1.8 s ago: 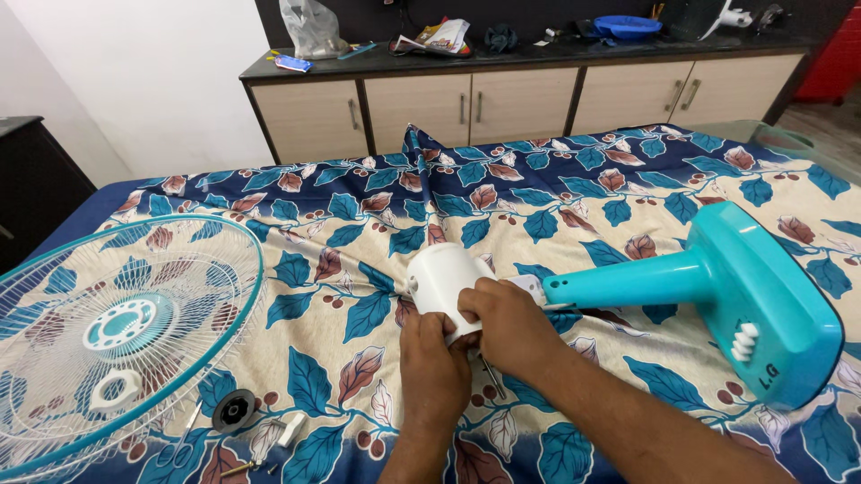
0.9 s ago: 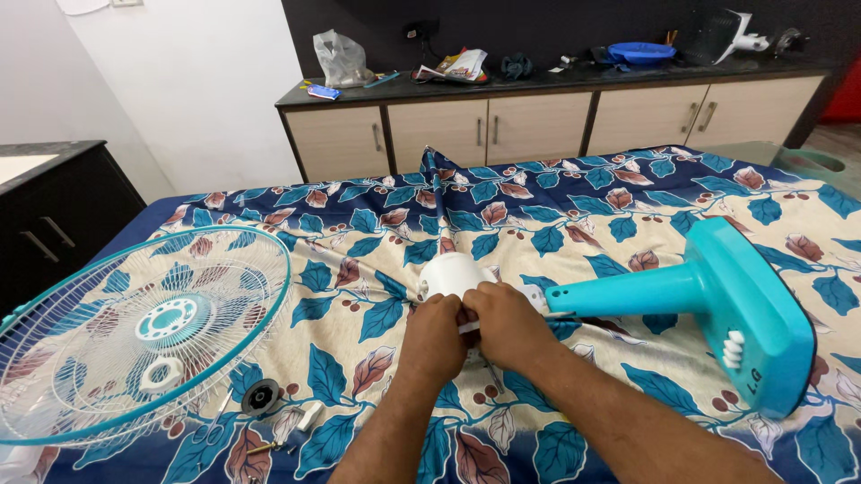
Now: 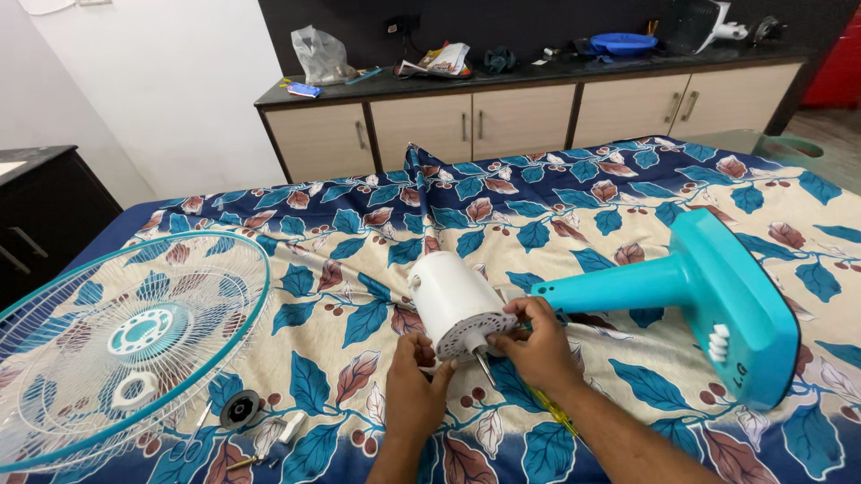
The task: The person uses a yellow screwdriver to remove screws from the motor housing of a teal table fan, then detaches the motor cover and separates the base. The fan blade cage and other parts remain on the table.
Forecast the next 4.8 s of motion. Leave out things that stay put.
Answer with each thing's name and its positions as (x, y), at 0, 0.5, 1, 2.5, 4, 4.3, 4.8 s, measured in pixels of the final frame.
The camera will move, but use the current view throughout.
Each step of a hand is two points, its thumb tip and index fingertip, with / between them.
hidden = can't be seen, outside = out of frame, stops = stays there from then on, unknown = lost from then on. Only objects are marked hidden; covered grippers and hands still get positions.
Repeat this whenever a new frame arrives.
white perforated motor cover: (475, 335) (475, 339) (464, 341) (452, 316) (453, 326) (453, 326) (461, 319)
white fan motor housing: (453, 293) (455, 295) (450, 293) (439, 279) (439, 286) (436, 286) (429, 288)
left hand: (454, 363)/(429, 345) (453, 356)/(432, 349) (438, 349)/(420, 345) (426, 335)/(414, 333) (441, 343)/(420, 343) (442, 342)/(422, 343) (448, 340)/(427, 348)
right hand: (489, 338)/(505, 310) (490, 348)/(510, 325) (490, 357)/(502, 320) (471, 341)/(460, 343) (464, 335)/(464, 328) (464, 332)/(464, 327) (459, 341)/(472, 329)

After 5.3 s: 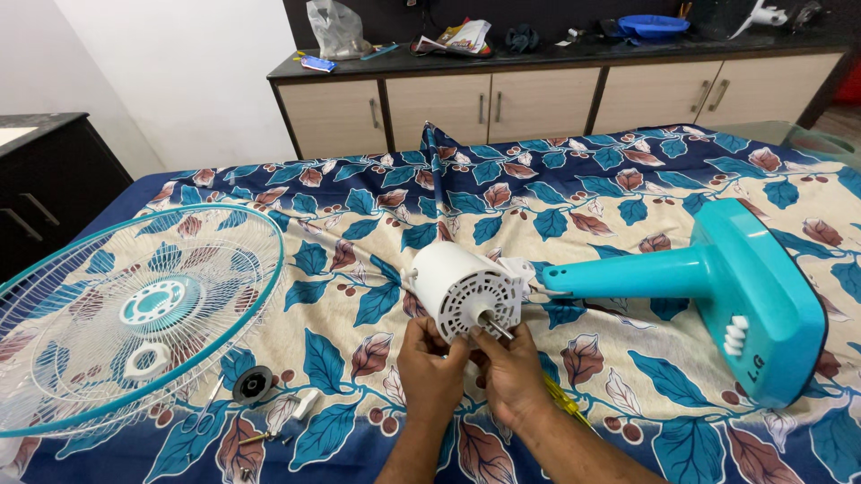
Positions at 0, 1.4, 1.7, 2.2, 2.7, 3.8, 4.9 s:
white perforated motor cover: (480, 307) (470, 310) (472, 310) (461, 318) (462, 328) (457, 337) (468, 333)
left hand: (463, 334)/(447, 334) (463, 328)/(438, 331) (464, 329)/(438, 338) (451, 333)/(421, 327) (446, 333)/(418, 342) (434, 347)/(435, 329) (450, 356)/(425, 345)
right hand: (477, 328)/(489, 314) (487, 329)/(499, 334) (484, 328)/(499, 335) (471, 339)/(481, 337) (480, 354)/(497, 357) (479, 331)/(468, 319) (478, 354)/(481, 310)

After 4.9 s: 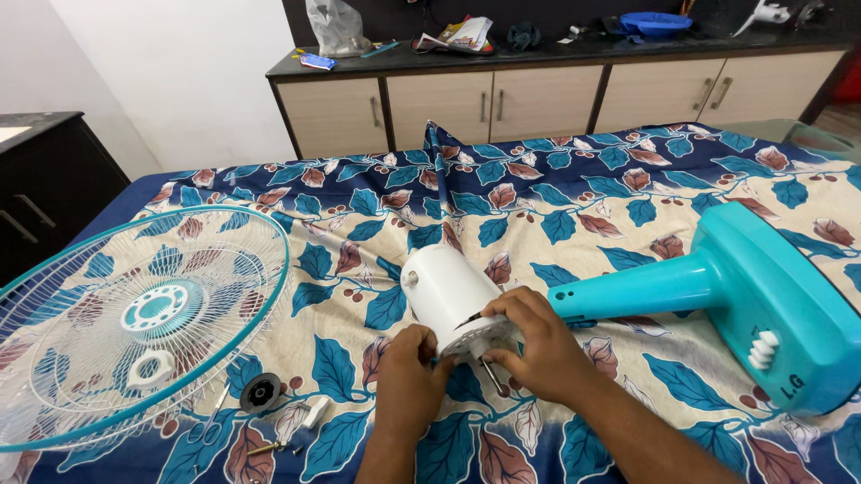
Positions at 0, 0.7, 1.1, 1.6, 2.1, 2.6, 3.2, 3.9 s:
white perforated motor cover: (475, 339) (477, 342) (478, 343) (477, 340) (476, 315) (469, 306) (468, 307) (469, 315)
left hand: (456, 362)/(430, 352) (451, 365)/(427, 363) (452, 366)/(428, 359) (452, 358)/(429, 358) (467, 345)/(438, 338) (457, 331)/(433, 339) (450, 335)/(432, 344) (447, 336)/(430, 339)
right hand: (486, 360)/(489, 315) (493, 352)/(518, 318) (493, 354)/(522, 324) (511, 347)/(525, 305) (488, 326)/(500, 354) (475, 318)/(486, 348) (475, 324)/(480, 356) (469, 346)/(502, 324)

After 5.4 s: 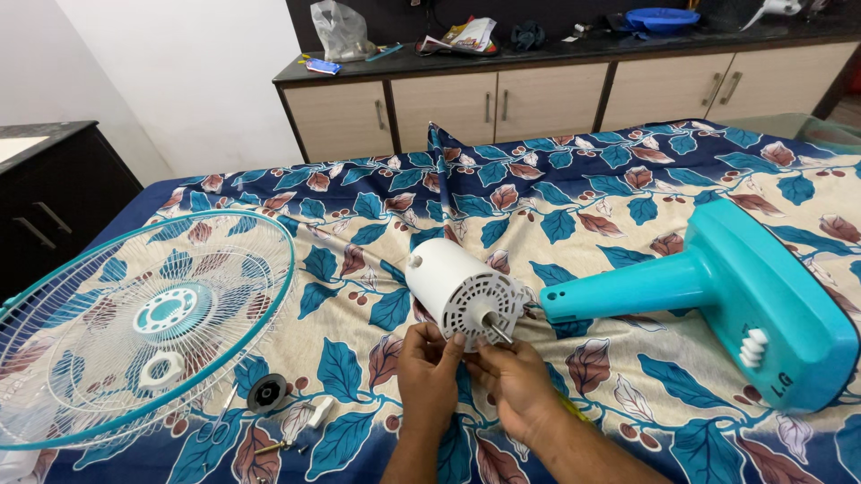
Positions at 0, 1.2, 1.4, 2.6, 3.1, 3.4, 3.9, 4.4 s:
white perforated motor cover: (483, 311) (471, 340) (471, 341) (366, 319) (333, 319) (334, 322) (324, 328) (324, 328)
white fan motor housing: (448, 273) (449, 288) (448, 288) (454, 303) stops
left hand: (460, 334)/(446, 337) (458, 348)/(438, 357) (458, 349)/(437, 360) (338, 335)/(357, 318) (368, 331)/(308, 339) (372, 326)/(325, 318) (354, 335)/(376, 315) (434, 363)/(434, 364)
right hand: (478, 337)/(474, 332) (490, 408)/(516, 332) (489, 412)/(515, 325) (526, 348)/(545, 356) (525, 349)/(543, 354) (526, 335)/(532, 341) (515, 405)/(424, 450) (528, 371)/(513, 373)

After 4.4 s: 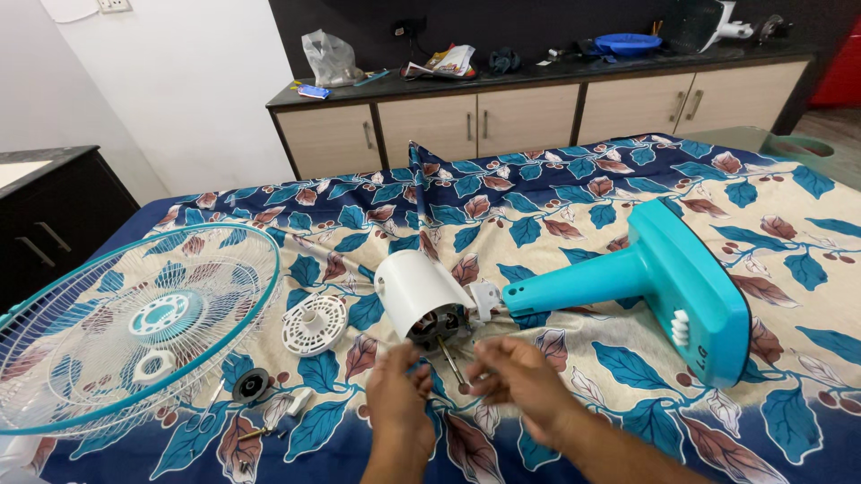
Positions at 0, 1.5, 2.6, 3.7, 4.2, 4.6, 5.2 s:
teal fan base with neck: (667, 280) (662, 268) (665, 271) (666, 262) stops
left hand: (405, 344)/(407, 347) (421, 335)/(437, 352) (419, 325)/(430, 345) (376, 269)/(374, 269) (370, 260)/(374, 286) stops
right hand: (483, 344)/(475, 351) (462, 345)/(476, 285) (466, 335)/(478, 282) (472, 327)/(474, 279) (473, 325)/(471, 277) (475, 322)/(470, 278) (479, 321)/(470, 279)

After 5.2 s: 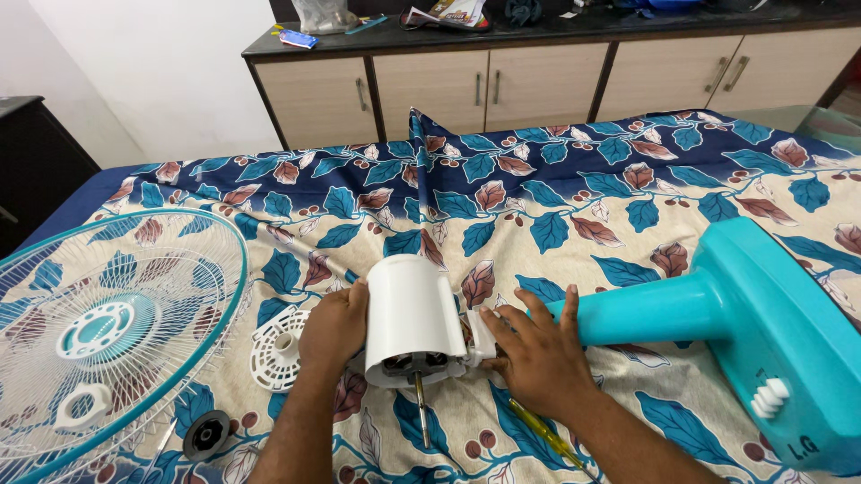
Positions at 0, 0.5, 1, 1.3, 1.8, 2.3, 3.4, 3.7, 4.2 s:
white fan motor housing: (413, 316) (416, 318) (408, 317) (407, 322) (412, 317) (417, 308) (403, 234) (408, 241) (408, 241)
teal fan base with neck: (755, 320) (755, 325) (742, 332) (740, 320) (749, 327) (746, 321) (676, 280) (665, 287) (665, 287)
left hand: (361, 280)/(366, 308) (347, 330)/(346, 352) (393, 383)/(356, 380) (401, 401)/(351, 374) (403, 394)/(369, 371) (382, 369)/(390, 343) (357, 273)/(346, 246) (390, 367)/(383, 346) outside/(358, 472)
right hand: (494, 362)/(484, 309) (500, 354)/(514, 306) (559, 373)/(568, 321) (609, 357)/(591, 305) (577, 378)/(578, 340) (584, 367)/(540, 308) (514, 298)/(497, 251) (527, 350)/(519, 317) (594, 473)/(579, 416)

